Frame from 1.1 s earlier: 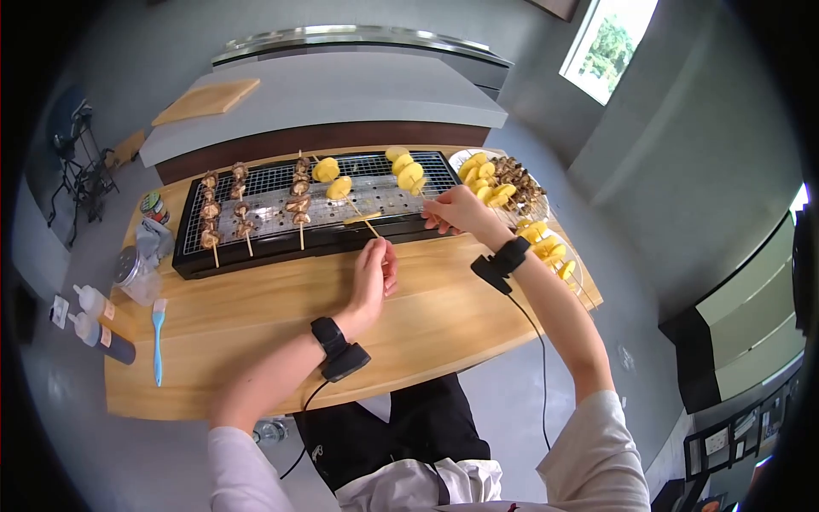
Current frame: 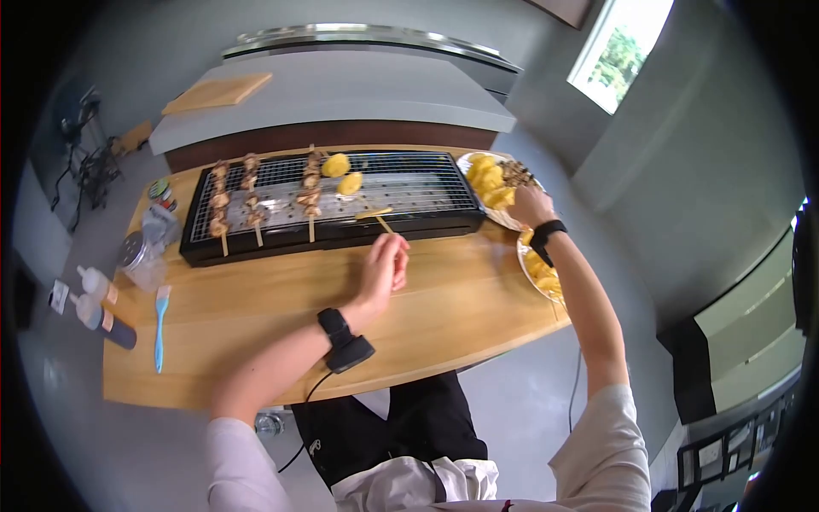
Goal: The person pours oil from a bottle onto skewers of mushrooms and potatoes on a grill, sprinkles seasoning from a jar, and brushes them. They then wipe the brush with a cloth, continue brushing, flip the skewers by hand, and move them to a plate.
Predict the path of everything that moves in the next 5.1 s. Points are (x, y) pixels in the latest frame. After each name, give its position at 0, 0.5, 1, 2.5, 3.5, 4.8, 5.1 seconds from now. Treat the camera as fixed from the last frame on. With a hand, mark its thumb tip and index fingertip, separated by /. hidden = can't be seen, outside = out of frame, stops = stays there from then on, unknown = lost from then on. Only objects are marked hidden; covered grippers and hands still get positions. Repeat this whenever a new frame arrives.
potato slice skewer: (351, 186) (351, 184) (466, 147) (505, 196) stops
mushroom skewer: (311, 186) (311, 186) (311, 186) (314, 185) (528, 180) hidden hidden
mushroom skewer: (252, 192) (252, 192) (252, 192) (252, 192) (252, 192) (250, 192) (275, 167)
left hand: (397, 237)/(404, 249) (401, 240)/(407, 253) (407, 243)/(410, 259) (395, 286)/(399, 283) (400, 239)/(399, 259) (405, 244)/(402, 264) (404, 252)/(399, 266)
right hand: (516, 203)/(519, 204) (382, 224)/(396, 227) (498, 182)/(497, 187) (305, 230)/(315, 243) (555, 197)/(553, 205) (251, 234)/(261, 252) (298, 205)/(291, 216)

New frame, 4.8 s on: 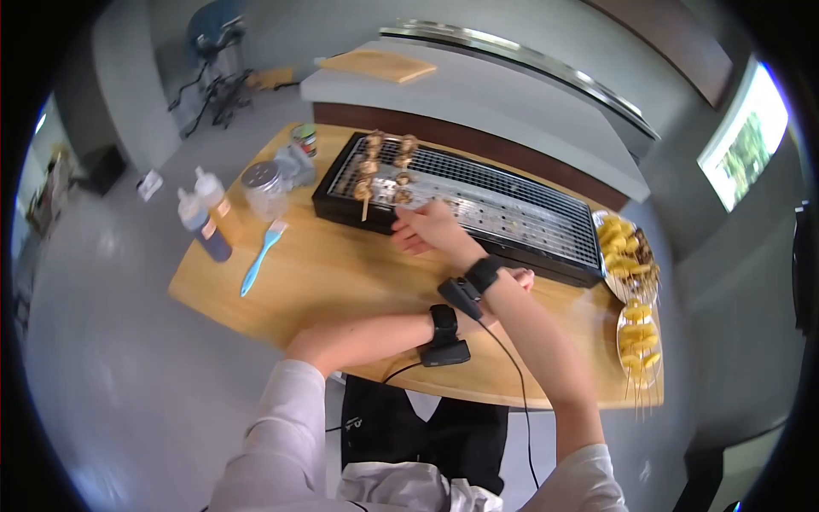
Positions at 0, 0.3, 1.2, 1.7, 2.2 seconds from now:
mushroom skewer: (403, 172) (445, 160) (651, 261) (644, 262) hidden
right hand: (396, 211)/(398, 230) (455, 203)/(444, 211) (670, 291)/(664, 291) (656, 301)/(655, 304) (609, 221)/(597, 219)

